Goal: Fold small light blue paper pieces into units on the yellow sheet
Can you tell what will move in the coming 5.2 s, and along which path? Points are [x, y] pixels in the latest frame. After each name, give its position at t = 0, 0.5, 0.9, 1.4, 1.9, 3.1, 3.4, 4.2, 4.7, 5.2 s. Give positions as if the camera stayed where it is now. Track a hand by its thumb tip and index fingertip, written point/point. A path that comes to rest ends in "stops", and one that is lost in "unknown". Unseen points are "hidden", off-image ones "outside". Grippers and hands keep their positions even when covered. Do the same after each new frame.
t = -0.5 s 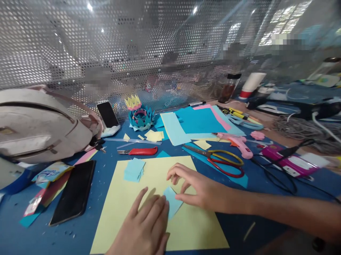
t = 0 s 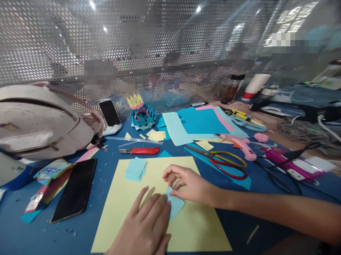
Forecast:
light blue folded paper square: [175, 203] [174, 204] [174, 203] [174, 203] [175, 204] [174, 204] [177, 205] [179, 213] [179, 208] [179, 208]
left hand: [174, 231]/[173, 205] [172, 225]/[171, 202] [172, 221]/[169, 201] [172, 220]/[169, 200] [172, 221]/[172, 200] [163, 225]/[173, 205] [167, 224]/[179, 207] [167, 233]/[177, 218] [169, 218]/[173, 216] [173, 231]/[175, 217]
right hand: [170, 194]/[164, 180] [171, 194]/[171, 197] [181, 195]/[169, 196] [181, 194]/[171, 197] [179, 197]/[171, 199] [191, 217]/[178, 198] [183, 199]/[174, 196] [176, 202]/[173, 204] [182, 210]/[173, 206] [173, 205]/[172, 194]

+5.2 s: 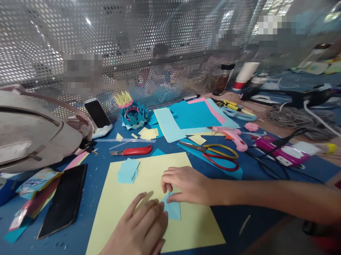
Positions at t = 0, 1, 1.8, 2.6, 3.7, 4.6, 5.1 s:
light blue folded paper square: [172, 207] [167, 207] [166, 207] [164, 201] stops
left hand: [166, 232]/[168, 217] [161, 226]/[167, 214] [159, 221]/[166, 213] [160, 216]/[165, 211] [160, 217]/[165, 213] [159, 217]/[166, 213] [160, 219]/[164, 208]
right hand: [166, 205]/[166, 193] [165, 200]/[168, 196] [164, 199]/[166, 198] [167, 205]/[164, 197] [169, 207]/[164, 195] [171, 209]/[164, 200] [170, 210]/[165, 203]

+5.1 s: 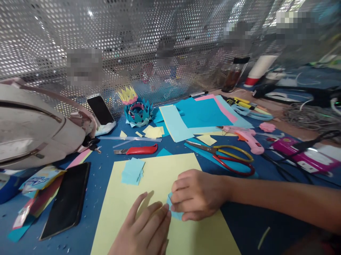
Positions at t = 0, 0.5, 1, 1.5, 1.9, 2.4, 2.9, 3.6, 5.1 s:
light blue folded paper square: [174, 209] [178, 211] [178, 207] [178, 205] [176, 202] [176, 202] [176, 201] [177, 206] [177, 216]
left hand: [169, 228]/[173, 215] [162, 228]/[174, 217] [160, 228]/[175, 217] [166, 229]/[176, 214] [169, 230]/[173, 211] [167, 228]/[173, 209] [163, 225]/[171, 206] [159, 226]/[174, 214] [162, 229]/[172, 214]
right hand: [180, 220]/[174, 210] [175, 208]/[177, 208] [173, 198]/[176, 194] [175, 201]/[170, 194] [170, 193]/[170, 191] [171, 191]/[171, 195] [173, 190]/[168, 190] [175, 192]/[181, 192] [173, 205]/[177, 204]

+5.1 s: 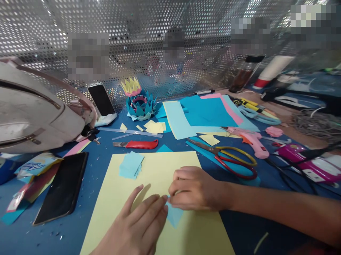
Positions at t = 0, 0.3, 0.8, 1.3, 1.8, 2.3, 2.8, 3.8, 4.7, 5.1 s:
light blue folded paper square: [174, 213] [175, 213] [177, 213] [177, 212] [177, 217] [176, 220] [172, 207] [170, 202] stops
left hand: [158, 225]/[169, 211] [159, 223]/[170, 209] [155, 221]/[172, 207] [153, 226]/[173, 209] [153, 233]/[178, 215] [158, 237]/[179, 222] [157, 234]/[174, 216] [160, 225]/[167, 213] [161, 220]/[166, 213] [160, 220]/[166, 214]
right hand: [171, 203]/[175, 202] [178, 205]/[173, 205] [177, 204]/[175, 205] [188, 203]/[188, 205] [173, 201]/[176, 197] [170, 208]/[171, 203] [160, 195]/[162, 199] [166, 196]/[163, 193] [169, 195]/[165, 195] [164, 195]/[169, 197]

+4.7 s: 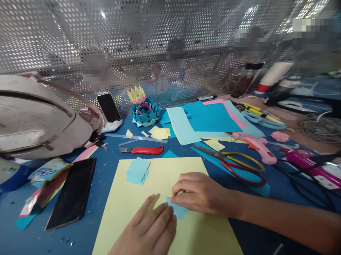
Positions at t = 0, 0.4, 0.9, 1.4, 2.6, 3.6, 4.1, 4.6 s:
left hand: [170, 228]/[175, 221] [169, 228]/[174, 221] [170, 230]/[176, 221] [169, 229]/[174, 222] [164, 241]/[180, 229] outside/[184, 237] [166, 239]/[177, 223] [163, 226]/[169, 210]
right hand: [177, 202]/[173, 201] [172, 201]/[177, 204] [173, 204]/[180, 204] [176, 208]/[167, 203] [175, 211]/[178, 201] [170, 212]/[162, 215] [174, 201]/[171, 201] [175, 199]/[171, 201]

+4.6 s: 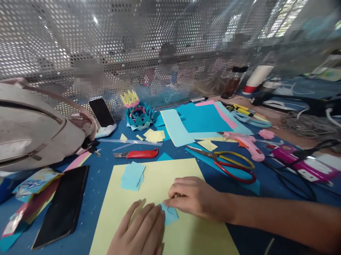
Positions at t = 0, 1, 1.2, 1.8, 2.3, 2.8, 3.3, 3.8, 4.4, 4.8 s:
left hand: [159, 231]/[165, 214] [157, 231]/[167, 212] [160, 231]/[169, 211] [160, 234]/[169, 212] [158, 231]/[169, 213] [155, 227]/[168, 218] [157, 231]/[171, 220] [162, 222]/[176, 212] [160, 236]/[177, 230] [165, 245]/[173, 231]
right hand: [170, 203]/[166, 205] [173, 204]/[172, 205] [175, 208]/[168, 207] [173, 205]/[182, 205] [170, 216]/[162, 206] [177, 214]/[168, 207] [168, 210]/[170, 199] [169, 199]/[172, 199] [173, 203]/[172, 199] [178, 226]/[182, 214]

